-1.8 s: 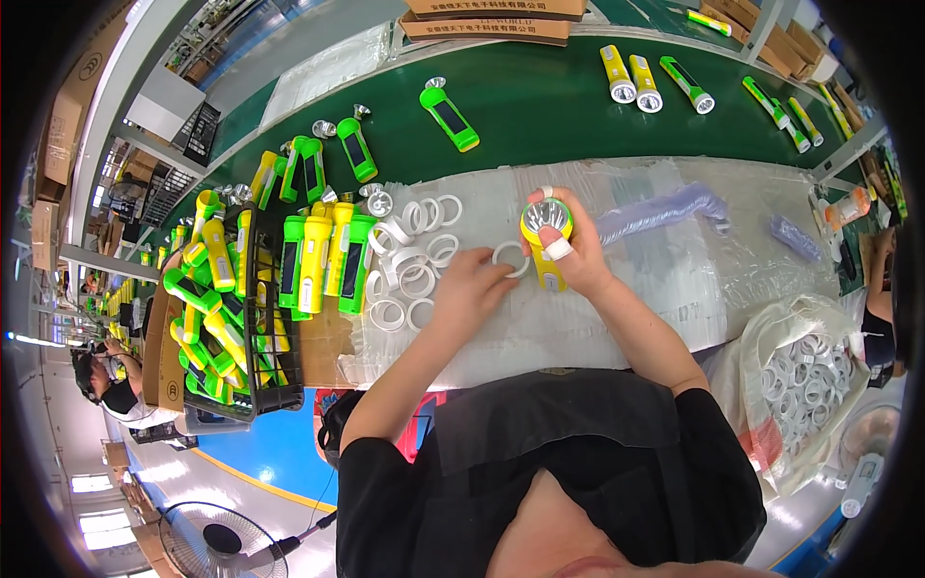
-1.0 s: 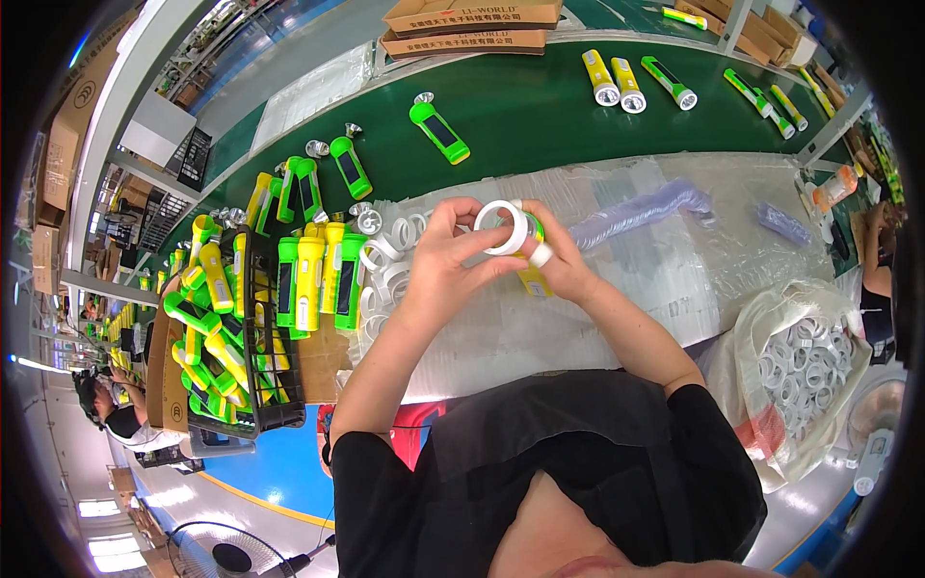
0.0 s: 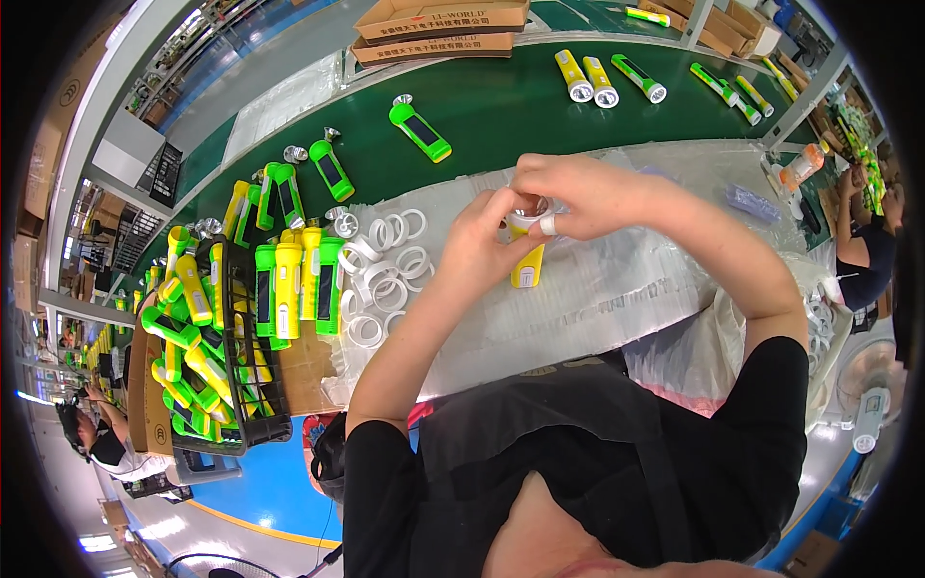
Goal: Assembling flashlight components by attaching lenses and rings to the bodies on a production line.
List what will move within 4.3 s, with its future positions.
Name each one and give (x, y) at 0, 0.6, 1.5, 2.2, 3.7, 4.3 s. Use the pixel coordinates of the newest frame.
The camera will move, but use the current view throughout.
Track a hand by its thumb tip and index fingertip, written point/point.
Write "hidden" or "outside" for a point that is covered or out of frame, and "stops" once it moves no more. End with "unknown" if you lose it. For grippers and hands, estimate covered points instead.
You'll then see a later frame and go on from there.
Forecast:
green and yellow flashlight: (528, 253) (517, 172) (544, 64) stops
green and yellow flashlight: (419, 130) (419, 130) (521, 209) (539, 324) (504, 274) (505, 262)
white plastic ring: (529, 217) (542, 146) (553, 78) stops
left hand: (537, 234)/(524, 207) (534, 213)/(522, 166) (510, 214)/(504, 186) (510, 270)/(535, 261) (479, 248)/(489, 206) (475, 245)/(497, 217)
right hand: (535, 233)/(534, 200) (536, 152)/(532, 142) (507, 180)/(501, 180) (515, 288)/(498, 271) (486, 247)/(468, 227) (485, 248)/(465, 231)

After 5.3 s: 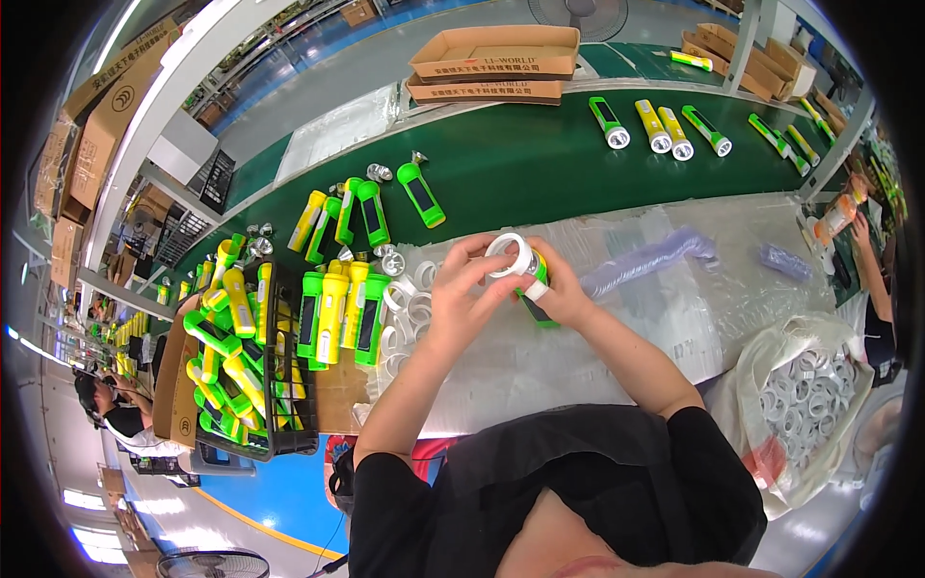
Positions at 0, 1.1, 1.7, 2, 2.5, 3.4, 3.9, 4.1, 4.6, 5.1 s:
green and yellow flashlight: (535, 289) (560, 306) (559, 312) (557, 315) (549, 189) (616, 131) stops
green and yellow flashlight: (421, 195) (421, 195) (421, 195) (421, 195) (421, 195) (537, 257) (574, 361) (584, 371) (631, 355) (588, 360)
white plastic ring: (507, 254) (563, 254) (565, 253) (569, 258) (589, 223) (627, 151) stops
left hand: (514, 276)/(509, 250) (574, 282)/(563, 253) (576, 275)/(566, 245) (578, 289)/(558, 231) (557, 223)/(546, 184) (518, 235)/(508, 221) (548, 289)/(561, 282) (574, 323)/(592, 307) (590, 297)/(579, 255) (561, 332)/(580, 302)
right hand: (514, 277)/(509, 251) (560, 278)/(576, 243) (567, 279)/(570, 234) (569, 270)/(566, 234) (570, 171)/(572, 168) (517, 223)/(516, 222) (552, 319)/(542, 307) (566, 327)/(553, 310) (632, 301)/(615, 291) (569, 332)/(556, 312)

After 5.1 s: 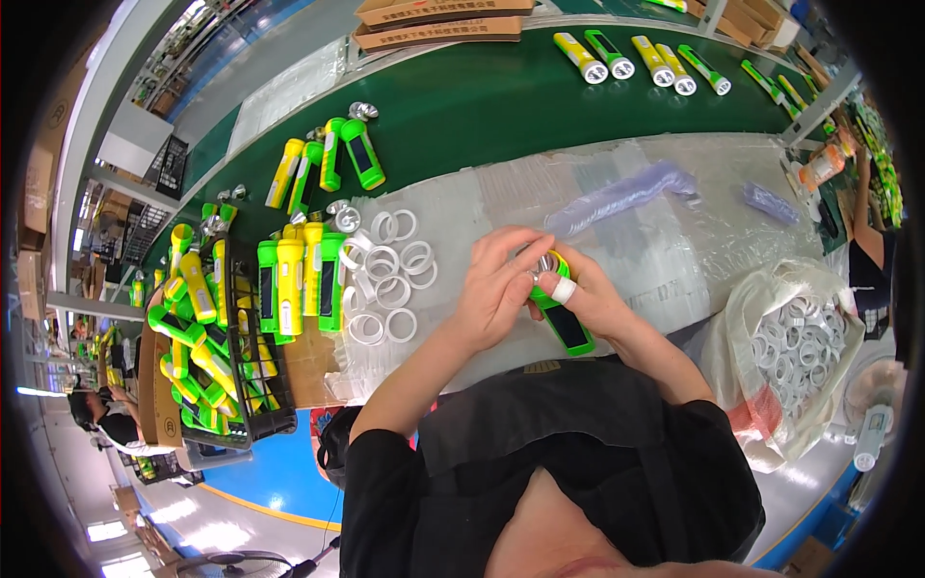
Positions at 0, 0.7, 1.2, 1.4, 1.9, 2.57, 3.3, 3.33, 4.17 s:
green and yellow flashlight: (561, 308) (489, 239) (493, 232) (494, 233) (513, 240) (518, 244) (507, 135) (504, 129) (574, 49)
green and yellow flashlight: (361, 153) (361, 153) (361, 153) (361, 153) (361, 153) (361, 153) (361, 153) (361, 153) (507, 171)
white plastic ring: hidden hidden (454, 193) (461, 195) (520, 196) (525, 189) hidden hidden (589, 65)
clear plastic lens: (545, 264) (485, 203) hidden hidden hidden hidden hidden hidden hidden
left hand: (529, 275)/(547, 240) (412, 240)/(399, 221) (482, 230)/(469, 196) (487, 233)/(474, 198) (536, 228)/(518, 191) (544, 221)/(523, 190) (515, 177)/(500, 141) (510, 162)/(493, 132) (504, 191)/(492, 162)
right hand: (538, 274)/(522, 253) (478, 208)/(469, 187) (479, 203)/(468, 180) (485, 200)/(474, 163) (544, 212)/(522, 177) (523, 212)/(528, 172) (518, 121)/(527, 118) (514, 110)/(523, 109) (496, 137)/(489, 145)

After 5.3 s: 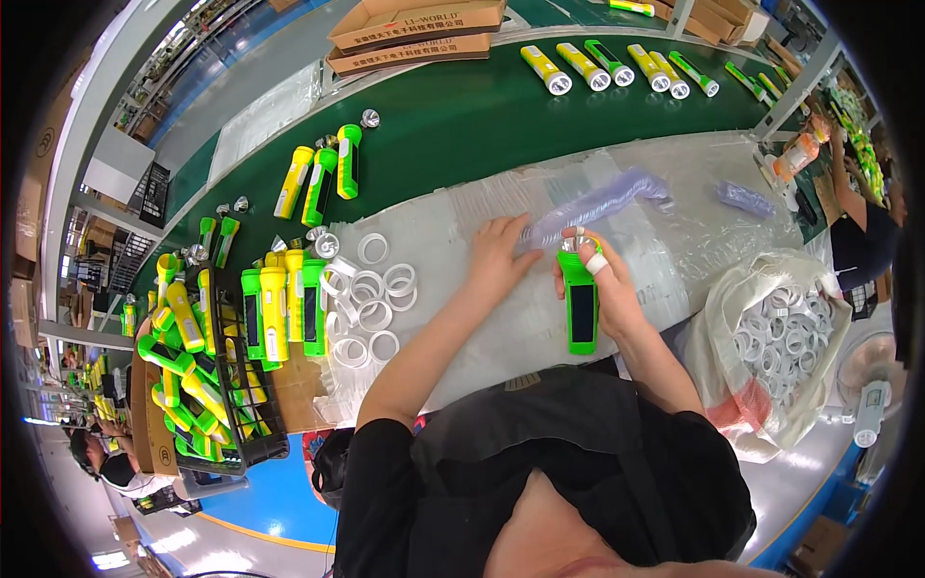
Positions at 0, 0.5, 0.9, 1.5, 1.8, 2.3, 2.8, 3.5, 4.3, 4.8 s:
green and yellow flashlight: (580, 296) (505, 293) (459, 249) (468, 242) (471, 245) (482, 246) (485, 247) (491, 244) (494, 136) (561, 64)
green and yellow flashlight: (348, 160) (348, 160) (348, 160) (348, 160) (348, 160) (348, 160) (348, 160) (348, 160) (348, 160) (423, 122)
white plastic ring: hidden hidden hidden (429, 208) (442, 215) (490, 201) (500, 200) (496, 197) (549, 116) (574, 80)
clear plastic lens: hidden (487, 258) (456, 219) hidden hidden hidden hidden hidden hidden hidden
left hand: (540, 247)/(525, 210) (479, 269)/(490, 234) (433, 223)/(416, 187) (447, 236)/(430, 211) (457, 250)/(444, 211) (504, 235)/(487, 199) (509, 233)/(491, 203) (508, 223)/(491, 193) (485, 161)/(464, 125) (445, 162)/(439, 136)
right hand: (587, 239)/(563, 231) (486, 266)/(471, 251) (453, 226)/(441, 207) (443, 230)/(435, 205) (452, 230)/(438, 195) (505, 221)/(484, 191) (510, 228)/(504, 198) (498, 221)/(506, 184) (512, 104)/(513, 99) (491, 105)/(497, 118)

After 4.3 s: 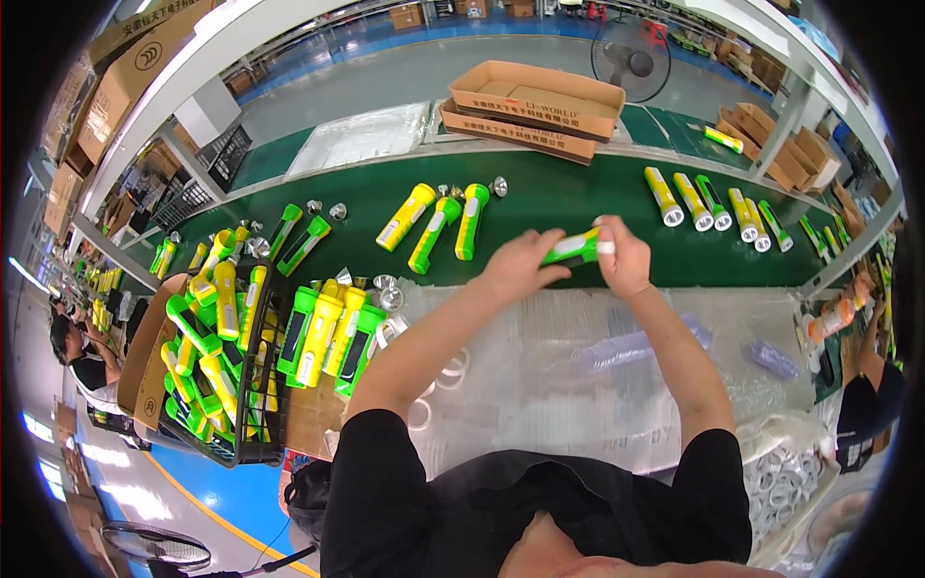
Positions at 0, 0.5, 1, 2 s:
green and yellow flashlight: (577, 249) (654, 195) stops
green and yellow flashlight: (471, 221) (530, 229) (558, 424) (634, 442)
white plastic ring: (632, 247) (662, 215) stops
left hand: (562, 271)/(554, 230) (524, 257)/(526, 229) (553, 332)/(563, 310) (576, 359)/(577, 328)
right hand: (604, 226)/(605, 220) (581, 216)/(582, 228) (550, 387)/(526, 369) (633, 368)/(614, 352)

